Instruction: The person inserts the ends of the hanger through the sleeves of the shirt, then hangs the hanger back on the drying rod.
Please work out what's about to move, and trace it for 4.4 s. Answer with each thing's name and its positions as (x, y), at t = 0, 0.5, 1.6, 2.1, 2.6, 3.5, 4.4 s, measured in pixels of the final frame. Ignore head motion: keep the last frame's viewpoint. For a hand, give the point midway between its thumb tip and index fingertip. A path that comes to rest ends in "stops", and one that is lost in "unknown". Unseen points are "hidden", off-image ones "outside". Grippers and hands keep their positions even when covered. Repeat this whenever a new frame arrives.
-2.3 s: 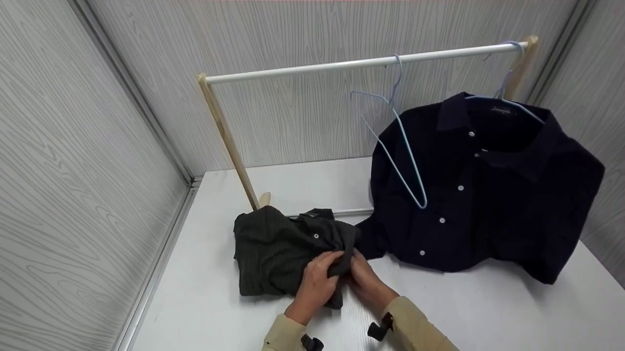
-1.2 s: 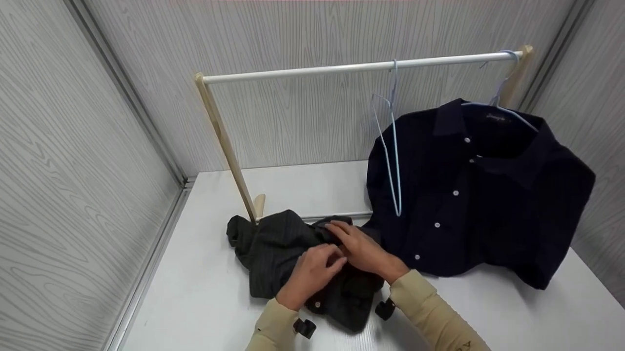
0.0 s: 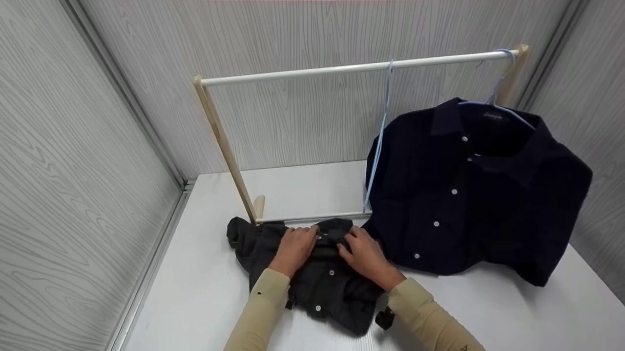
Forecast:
right hand: (338, 238) (358, 224) (369, 229) (370, 222) (384, 212) (387, 217) (420, 169)

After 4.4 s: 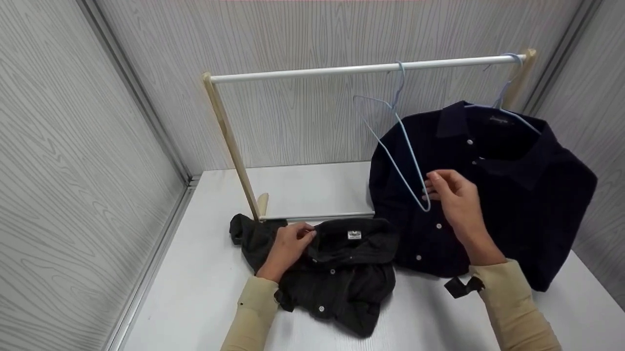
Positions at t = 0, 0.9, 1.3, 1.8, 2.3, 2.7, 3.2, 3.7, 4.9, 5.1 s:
light blue wire hanger: (393, 135) (388, 132) (389, 131) (394, 124) (394, 131) (390, 161) (396, 183) (395, 203) (356, 225) (348, 225)
left hand: (312, 226) (314, 230) (312, 235) (314, 246) (311, 239) (308, 231) (304, 223) (302, 214) (325, 218) (326, 216)
right hand: (424, 171) (418, 169) (418, 170) (424, 167) (433, 176) (443, 190) (457, 197) (457, 207) (419, 223) (409, 224)

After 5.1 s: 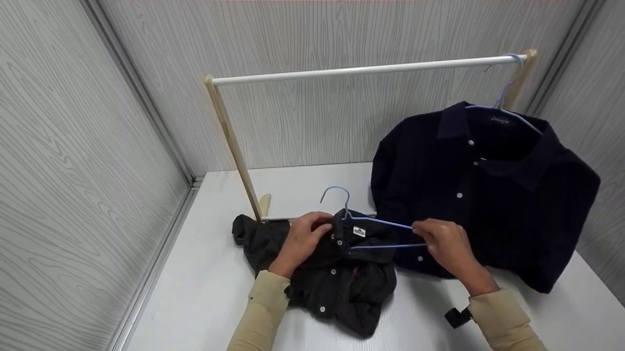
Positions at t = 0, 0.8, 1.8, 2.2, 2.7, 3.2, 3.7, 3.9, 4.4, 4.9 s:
light blue wire hanger: (350, 226) (338, 225) (330, 227) (321, 225) (316, 224) (321, 225) (333, 229) (334, 229) (343, 224) (348, 223)
left hand: (328, 217) (317, 213) (324, 214) (315, 210) (310, 207) (317, 210) (334, 215) (334, 213) (327, 212) (320, 209)
right hand: (410, 225) (406, 224) (381, 237) (393, 233) (400, 227) (399, 223) (384, 219) (370, 219) stops

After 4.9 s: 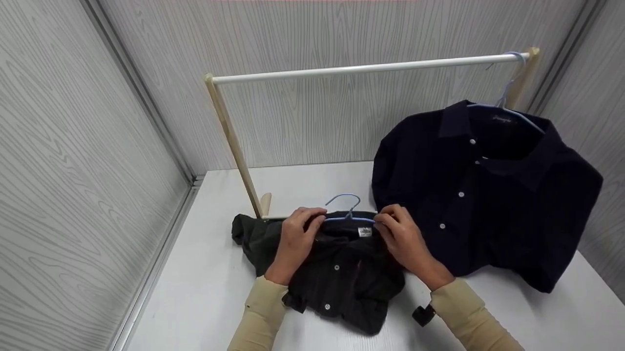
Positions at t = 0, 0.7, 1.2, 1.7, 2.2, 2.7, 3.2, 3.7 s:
dark gray-green button-up shirt: (332, 269) (331, 267) (330, 267) (336, 268) (343, 263) (360, 254) (373, 241) (378, 236)
light blue wire hanger: (349, 222) (356, 217) (350, 218) (352, 218) (359, 203) (377, 190) (393, 175) (399, 169)
left hand: (321, 209) (305, 207) (300, 206) (302, 217) (298, 211) (299, 198) (294, 151) (278, 95)
right hand: (373, 215) (381, 212) (394, 221) (408, 219) (419, 208) (439, 197) (454, 186) (460, 179)

